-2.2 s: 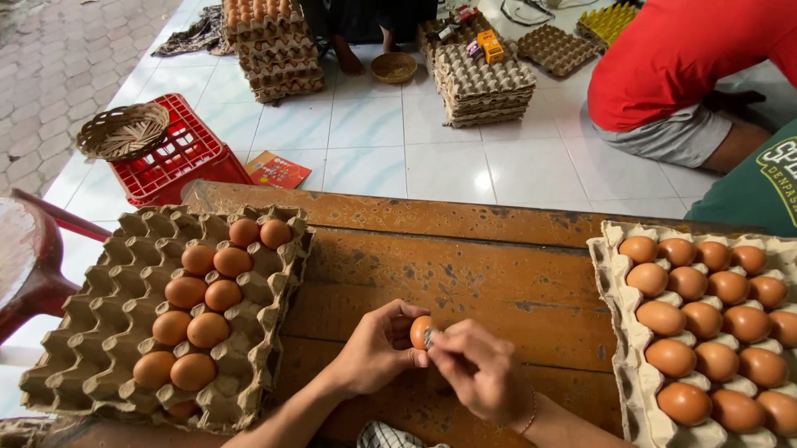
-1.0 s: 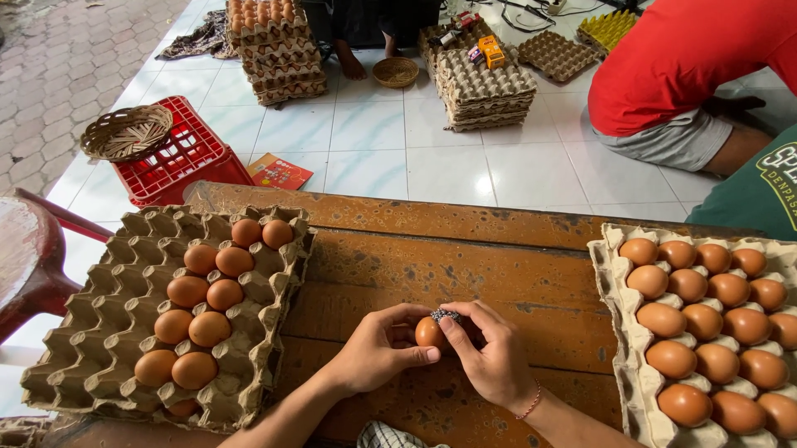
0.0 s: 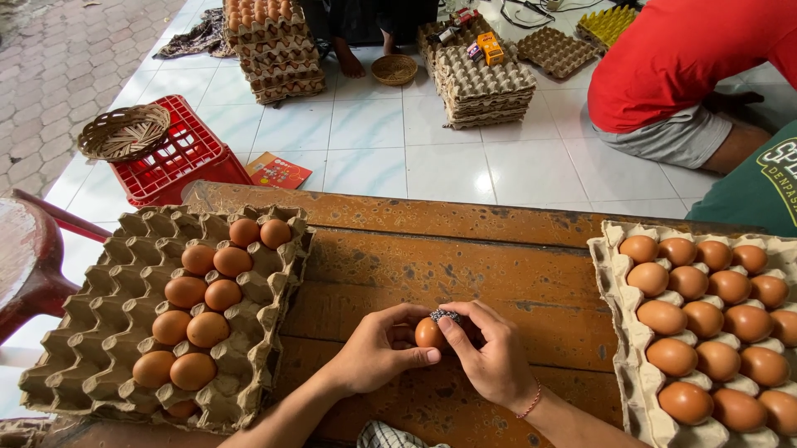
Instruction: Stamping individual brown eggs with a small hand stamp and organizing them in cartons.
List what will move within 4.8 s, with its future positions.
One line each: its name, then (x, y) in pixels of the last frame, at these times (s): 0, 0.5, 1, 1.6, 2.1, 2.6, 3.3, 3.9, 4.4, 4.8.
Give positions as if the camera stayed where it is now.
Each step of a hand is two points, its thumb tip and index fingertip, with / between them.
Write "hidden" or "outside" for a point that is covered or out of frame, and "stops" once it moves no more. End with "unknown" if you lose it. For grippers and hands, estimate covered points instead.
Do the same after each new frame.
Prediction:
small speckled metallic stamp or scrubber: (445, 316) (445, 316) (445, 316) (446, 317) (446, 315) (447, 318) (443, 321) (431, 342) (430, 342) (439, 326)
left hand: (438, 358)/(439, 320) (438, 358)/(439, 319) (439, 358)/(439, 319) (432, 357)/(416, 328) (434, 353)/(422, 325) (436, 352)/(424, 324) (435, 359)/(415, 333) stops
right hand: (443, 323)/(441, 312) (443, 323)/(441, 312) (443, 322)/(441, 312) (443, 327)/(441, 313) (441, 326)/(440, 309) (442, 325)/(441, 310) (437, 336)/(438, 326) (437, 344)/(434, 336) (435, 347)/(439, 344) (441, 338)/(444, 338)

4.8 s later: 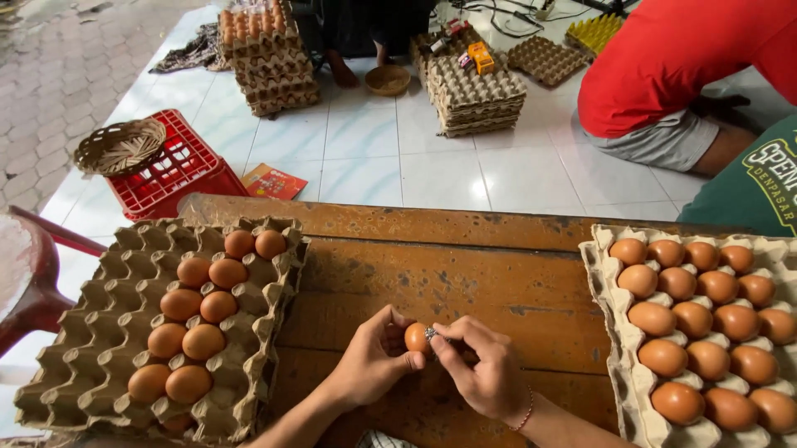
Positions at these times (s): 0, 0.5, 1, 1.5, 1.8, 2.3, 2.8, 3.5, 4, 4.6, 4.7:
left hand: (426, 360)/(409, 337) (429, 368)/(409, 340) (428, 363)/(406, 338) (430, 367)/(405, 342) (430, 370)/(407, 342) (430, 365)/(431, 327) (431, 365)/(425, 333) (431, 366)/(424, 337) (431, 363)/(424, 334) (433, 361)/(435, 321) (432, 363)/(432, 317)
right hand: (434, 345)/(437, 345) (433, 343)/(434, 340) (433, 345)/(439, 346) (433, 344)/(439, 345) (436, 335)/(437, 334) (430, 351)/(435, 346) (427, 351)/(430, 345) (438, 330)/(436, 327) stops

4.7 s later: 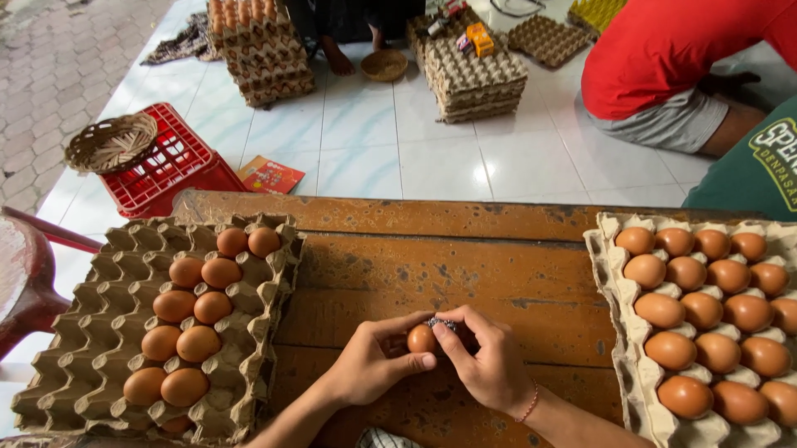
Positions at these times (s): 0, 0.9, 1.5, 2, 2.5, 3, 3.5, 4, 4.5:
small speckled metallic stamp or scrubber: (441, 324) (436, 337) (429, 345) (431, 345) (430, 346) (425, 354) (439, 334) (421, 361) (418, 369)
left hand: (431, 366)/(432, 317) (434, 367)/(435, 334) (431, 362)/(433, 333) (433, 362)/(431, 333) (432, 362)/(431, 333) (430, 360)/(430, 332) (421, 372)/(436, 339) (409, 366)/(434, 339) (412, 364)/(432, 337)
right hand: (438, 332)/(437, 326) (434, 344)/(434, 338) (427, 356)/(426, 345) (428, 356)/(427, 345) (426, 355)/(430, 346) (423, 361)/(427, 349) (435, 341)/(435, 330) (421, 364)/(420, 354) (417, 372)/(415, 365)

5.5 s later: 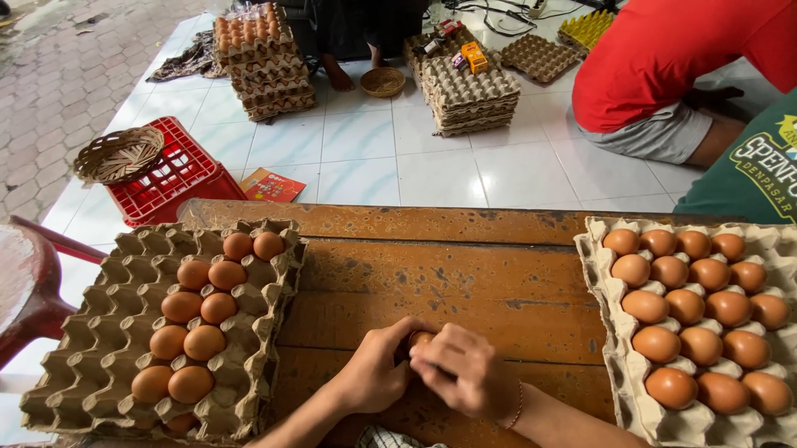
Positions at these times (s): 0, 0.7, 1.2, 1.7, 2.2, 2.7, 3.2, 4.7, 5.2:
small speckled metallic stamp or scrubber: (418, 357) (435, 332) (428, 339) (431, 330) (438, 322) (439, 323) (438, 339) (432, 359) (428, 365)
left hand: (417, 359)/(435, 336) (437, 366)/(434, 333) (432, 364)/(420, 339) (427, 366)/(421, 339) (438, 369)/(432, 332) (436, 366)/(439, 325) (434, 367)/(434, 329) (428, 357)/(438, 340) (418, 353)/(433, 344)
right hand: (418, 359)/(415, 352) (432, 334)/(426, 324) (424, 345)/(422, 336) (430, 332)/(428, 324) (436, 327)/(433, 318) (432, 329)/(432, 320) (423, 355)/(422, 352) (426, 356)/(425, 353) (419, 362)/(418, 356)

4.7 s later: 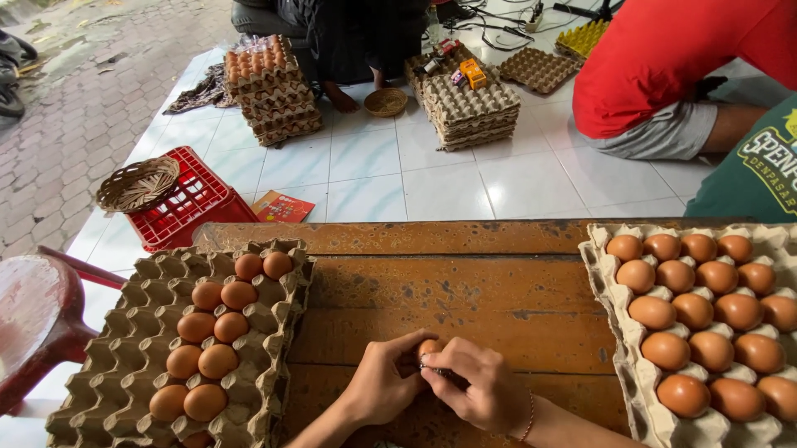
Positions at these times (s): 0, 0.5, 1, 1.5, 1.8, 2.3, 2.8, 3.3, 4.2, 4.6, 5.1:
small speckled metallic stamp or scrubber: (436, 370) (432, 376) (443, 354) (434, 340) (435, 346) (439, 343) (443, 341) (439, 341) (440, 334) (440, 344) (444, 347)
left hand: (434, 368)/(443, 351) (424, 364)/(438, 355) (436, 372)/(438, 336) (441, 380)/(435, 345) (441, 379)/(430, 347) (446, 384)/(430, 354) (444, 377)/(440, 331) (442, 380)/(443, 340) (441, 380)/(441, 334) (442, 377)/(435, 338) (442, 382)/(436, 343)
right hand: (430, 367)/(429, 363) (423, 373)/(422, 367) (427, 357)/(424, 350) (430, 348)/(427, 340) (429, 355)/(426, 349) (433, 344)/(431, 340) (435, 349)/(433, 340) (434, 350)/(432, 345) (437, 337)/(435, 333) (434, 353)/(431, 346) (432, 352)/(429, 350)

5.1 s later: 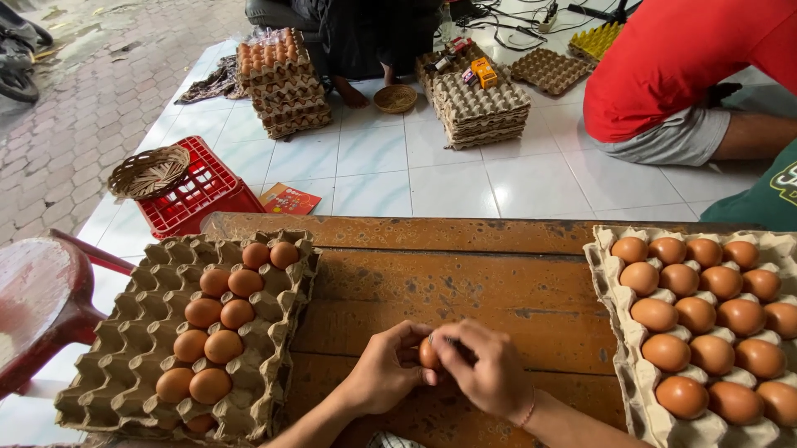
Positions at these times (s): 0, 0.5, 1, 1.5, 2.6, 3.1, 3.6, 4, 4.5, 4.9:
small speckled metallic stamp or scrubber: (446, 341) (443, 332) (446, 328) (441, 336) (439, 358) (444, 338) (448, 344) (446, 361) (446, 355) (450, 337)
left hand: (442, 376)/(437, 338) (443, 377)/(437, 338) (441, 374)/(442, 329) (434, 368)/(441, 333) (424, 364)/(440, 336) (427, 368)/(439, 337) (421, 366)/(441, 340) (418, 364)/(440, 340) (428, 367)/(441, 336) (421, 370)/(438, 341)
right hand: (433, 345)/(430, 343) (436, 331)/(435, 329) (441, 333)/(438, 325) (437, 342)/(434, 335) (427, 356)/(425, 349) (431, 345)/(432, 328) (436, 349)/(432, 344) (431, 356)/(424, 348) (432, 353)/(427, 344) (432, 350)/(428, 355)

